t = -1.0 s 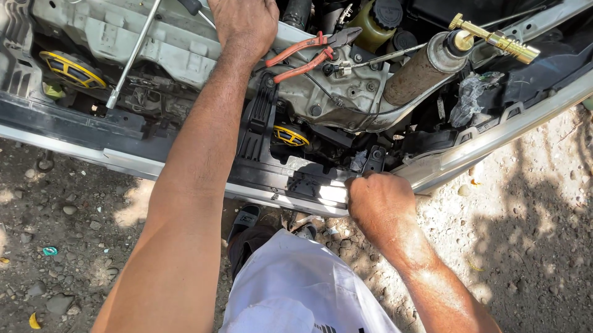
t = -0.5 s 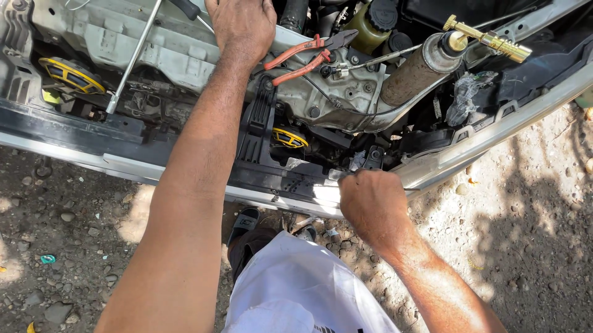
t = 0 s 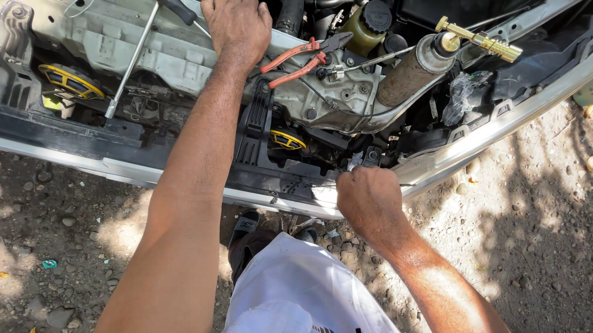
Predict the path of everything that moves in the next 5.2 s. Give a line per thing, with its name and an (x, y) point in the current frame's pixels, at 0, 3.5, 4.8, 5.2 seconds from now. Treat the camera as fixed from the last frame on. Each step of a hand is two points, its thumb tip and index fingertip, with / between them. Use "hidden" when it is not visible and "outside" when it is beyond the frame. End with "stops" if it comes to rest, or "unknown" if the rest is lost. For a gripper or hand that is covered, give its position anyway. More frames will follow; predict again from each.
thin metal rod tool: (335, 187) (358, 200) (346, 195) (344, 193)
left hand: (265, 2)/(257, 0) (263, 1)/(249, 12) unknown
right hand: (348, 188)/(354, 193) (366, 205)/(374, 209) (359, 200)/(361, 205) (357, 196)/(361, 202)

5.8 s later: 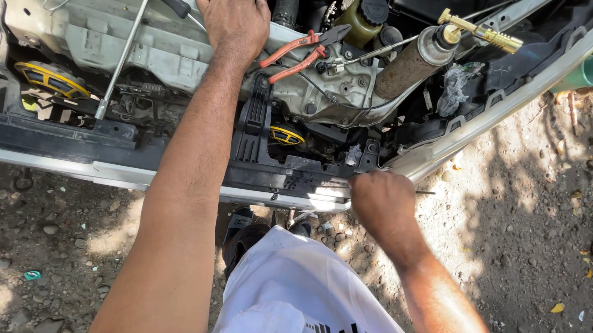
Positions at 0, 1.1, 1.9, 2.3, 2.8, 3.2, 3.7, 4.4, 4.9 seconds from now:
thin metal rod tool: (348, 187) (511, 154) (496, 155) (498, 155) (491, 153) (491, 154) (485, 157) (489, 158) (491, 158)
left hand: outside/(247, 1) outside outside outside outside outside stops
right hand: (361, 187)/(361, 193) (508, 190)/(516, 172) (497, 185)/(495, 166) (495, 185)/(495, 166) (489, 184)/(489, 165) (488, 183)/(488, 165) (481, 188)/(483, 170) (485, 188)/(487, 170) (488, 189)/(492, 172)

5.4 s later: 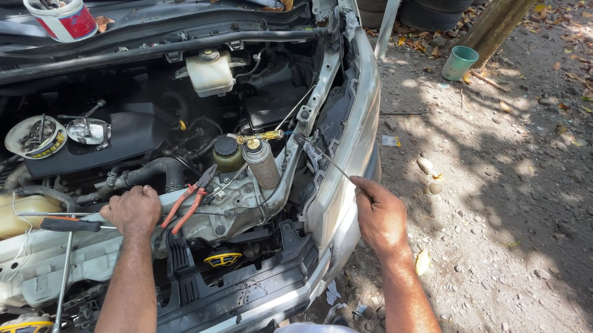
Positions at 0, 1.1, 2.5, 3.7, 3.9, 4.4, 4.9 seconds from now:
thin metal rod tool: (343, 172) (344, 172) (345, 170) (346, 167) (350, 167) (323, 268) (323, 271)
left hand: (145, 188)/(143, 198) (147, 187)/(143, 197) (147, 187)/(143, 196) (150, 187)/(148, 196) (156, 185)/(153, 192) (166, 188)/(162, 197) (171, 187)/(168, 192)
right hand: (360, 193)/(354, 178) (362, 193)/(357, 178) (363, 190)/(357, 176) (363, 188)/(359, 174) (370, 188)/(365, 174) (349, 271)/(339, 265) (343, 262)/(343, 271)

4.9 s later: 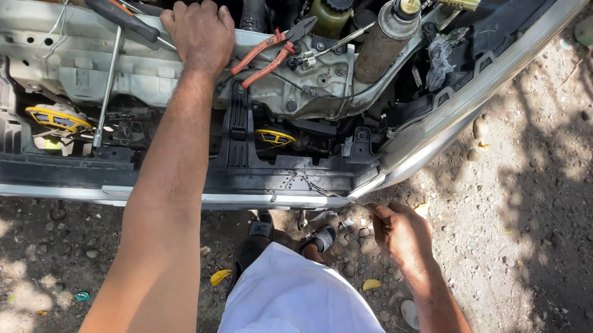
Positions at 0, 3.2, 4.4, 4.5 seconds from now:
thin metal rod tool: (355, 203) (340, 189) (327, 182) (326, 182)
right hand: (383, 206)/(376, 213) (361, 190)/(348, 186) (341, 186)/(342, 187) (340, 187)/(342, 188)

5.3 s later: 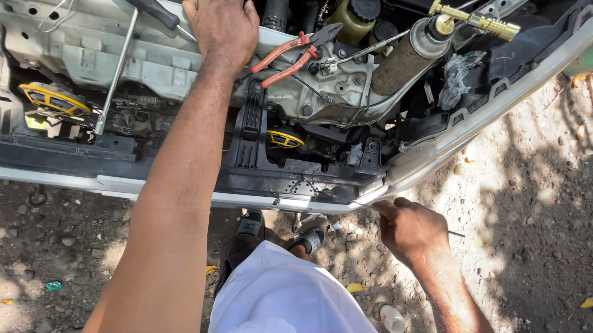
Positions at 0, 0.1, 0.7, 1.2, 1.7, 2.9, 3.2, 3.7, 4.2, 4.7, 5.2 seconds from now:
thin metal rod tool: (361, 204) (361, 205) (361, 207) (360, 206) (354, 205) (350, 203) stops
left hand: (250, 2)/(243, 1) (250, 2)/(242, 1) (248, 0)/(241, 0) (249, 0)/(241, 0) (249, 3)/outside (251, 2)/(235, 10) (251, 3)/(234, 10) (250, 3)/(233, 11) (251, 1)/(232, 8) (248, 1)/(232, 9) (247, 3)/(230, 13)
right hand: (383, 214)/(372, 204) (383, 215)/(373, 206) (384, 217)/(374, 211) (379, 216)/(378, 219) (378, 218)/(375, 221) (365, 214)/(361, 214) (367, 217)/(364, 218) (363, 214)/(364, 219) (365, 211)/(361, 213) (363, 212)/(361, 216) (367, 213)/(366, 222)

